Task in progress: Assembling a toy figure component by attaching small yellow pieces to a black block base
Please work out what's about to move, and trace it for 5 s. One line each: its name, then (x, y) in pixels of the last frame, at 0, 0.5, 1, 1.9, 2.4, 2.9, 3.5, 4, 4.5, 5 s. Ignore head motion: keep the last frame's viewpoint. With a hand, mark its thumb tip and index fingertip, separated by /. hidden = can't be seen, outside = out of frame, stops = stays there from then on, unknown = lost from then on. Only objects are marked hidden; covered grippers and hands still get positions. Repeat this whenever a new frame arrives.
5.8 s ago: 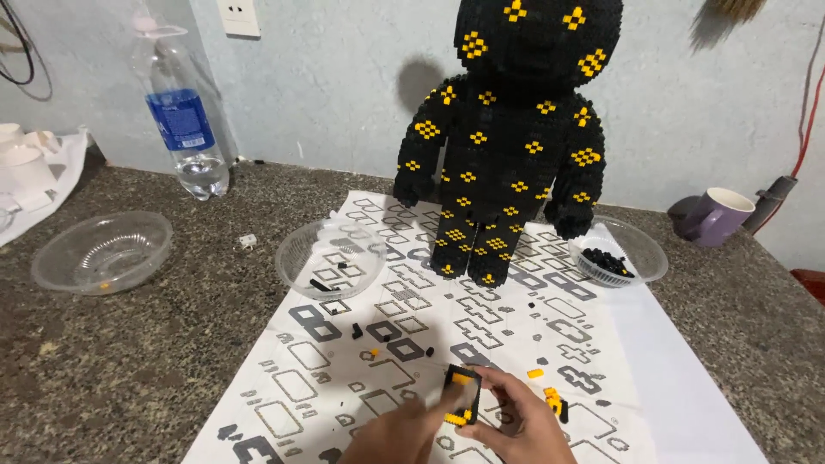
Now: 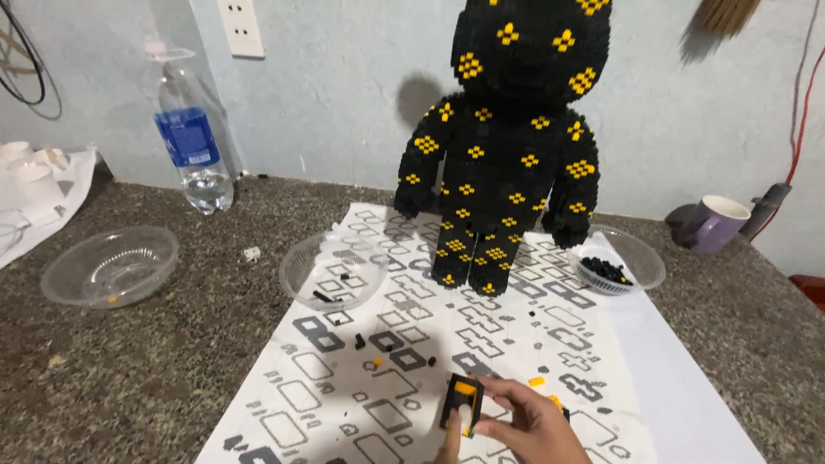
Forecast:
black and yellow block assembly: (462, 405) (462, 409) (457, 404) (465, 406) (464, 406) (465, 400) (467, 395) (466, 396) (477, 391) (485, 385)
white plastic stick tool: hidden hidden (396, 413) (367, 418) (367, 418) (367, 418) (367, 418) (367, 418) (367, 418) hidden
right hand: (475, 424)/(476, 386) (475, 422)/(475, 386) (472, 424)/(471, 380) (469, 443)/(470, 383) (474, 445)/(470, 379) (477, 431)/(470, 384) (479, 430)/(474, 386) (477, 433)/(474, 383) (494, 411)/(482, 373) (502, 394)/(495, 366)

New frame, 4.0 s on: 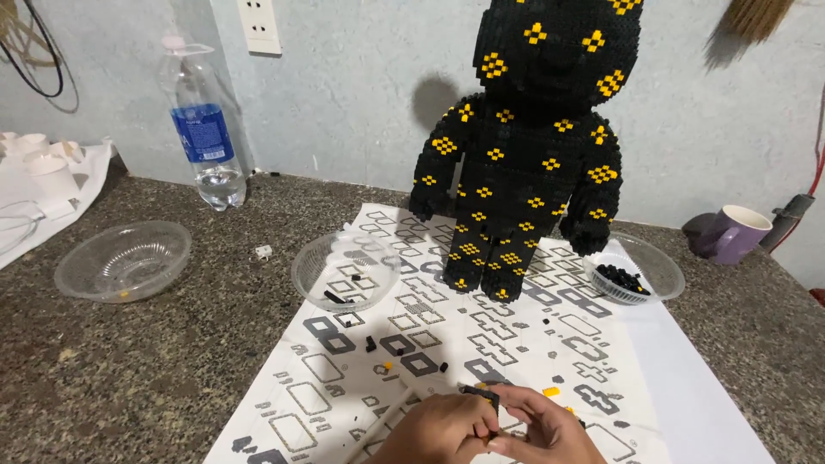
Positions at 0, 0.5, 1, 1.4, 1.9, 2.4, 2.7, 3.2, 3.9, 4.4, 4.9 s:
black and yellow block assembly: (481, 403) (493, 399) (501, 393) (500, 395) (481, 413) (481, 415) (485, 410) (485, 411) (484, 416) (486, 408) (485, 415)
white plastic stick tool: (382, 423) (382, 423) hidden hidden hidden hidden (476, 420) (475, 422) (476, 415) (483, 424) (473, 422)
left hand: (480, 434)/(486, 428) (485, 428)/(481, 433) (453, 405)/(440, 384) (424, 404)/(415, 385) (458, 384)/(463, 396) (470, 409)/(475, 410) (480, 408)/(489, 411) (482, 413)/(495, 413) (481, 414)/(481, 422) (486, 410)/(488, 424) (476, 422)/(478, 386)
right hand: (491, 442)/(489, 390) (509, 419)/(497, 380) (519, 402)/(511, 374) (520, 401)/(511, 373) (496, 419)/(492, 392) (494, 421)/(486, 391) (495, 422)/(482, 401) (487, 452)/(484, 406) stops

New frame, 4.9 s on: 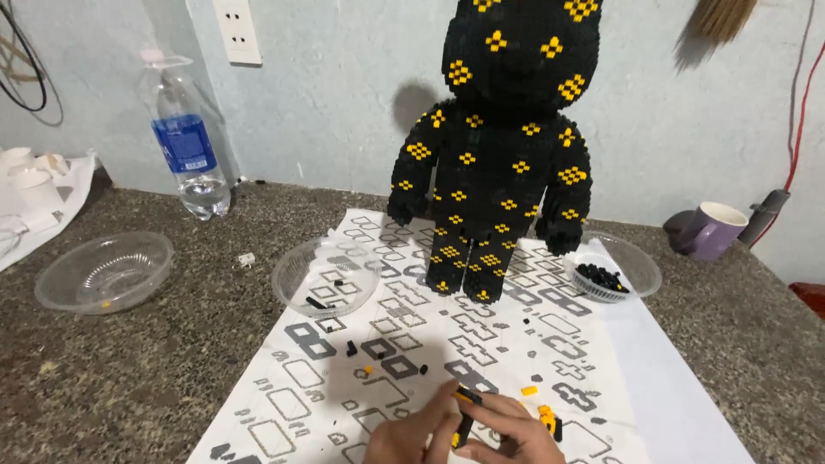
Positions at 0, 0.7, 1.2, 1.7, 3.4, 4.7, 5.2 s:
white plastic stick tool: (449, 419) (456, 423) (452, 419) (448, 417) (432, 437) hidden hidden
left hand: (453, 419)/(457, 384) (466, 427)/(456, 417) (458, 434)/(467, 408) (452, 404)/(464, 398) (470, 425)/(478, 412) (457, 418)/(481, 404) (446, 426)/(485, 406)
right hand: (463, 446)/(462, 400) (463, 446)/(461, 396) (466, 443)/(461, 396) (463, 441)/(461, 392) (480, 428)/(470, 379) unknown

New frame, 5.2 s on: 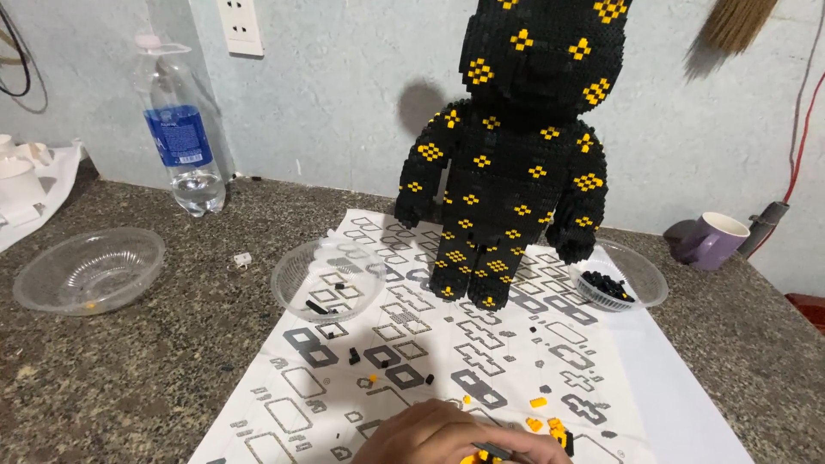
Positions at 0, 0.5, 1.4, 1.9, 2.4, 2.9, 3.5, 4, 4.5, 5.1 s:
black and yellow block assembly: (487, 454) (490, 455) (487, 435) (491, 433) (498, 431) (494, 432) (496, 429) (495, 428) (488, 435) (503, 426)
left hand: (468, 453)/(510, 431) (482, 456)/(499, 435) (469, 452)/(478, 436) (467, 456)/(474, 422) (468, 450)/(487, 415) (465, 459)/(485, 417) (464, 452)/(483, 431) (465, 454)/(483, 401) outside/(478, 390) (476, 455)/(494, 421)

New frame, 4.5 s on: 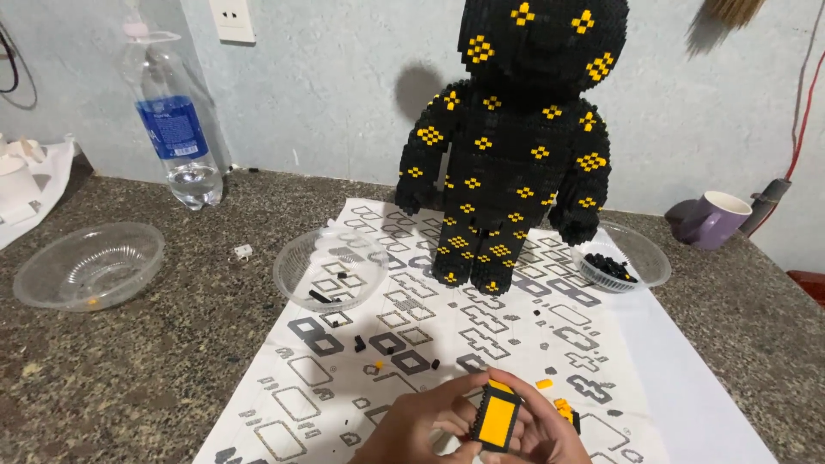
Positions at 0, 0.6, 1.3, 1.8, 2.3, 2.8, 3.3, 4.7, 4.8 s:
black and yellow block assembly: (496, 416) (511, 407) (500, 422) (490, 431) (490, 430) (490, 447) (491, 446) (506, 454) (506, 455)
left hand: (471, 446)/(485, 373) (485, 436)/(502, 403) (485, 431)/(503, 386) (484, 417)/(491, 418) (491, 415)/(489, 408) (484, 433)/(483, 428) (499, 461)/(500, 429) (507, 447)/(508, 431) (503, 450)/(512, 428)
right hand: (483, 450)/(489, 371) (497, 430)/(510, 360) (511, 435)/(490, 387) (506, 436)/(482, 405) (498, 435)/(480, 404) (503, 426)/(470, 399) (503, 431)/(476, 404) (519, 445)/(480, 413) (521, 445)/(479, 420)

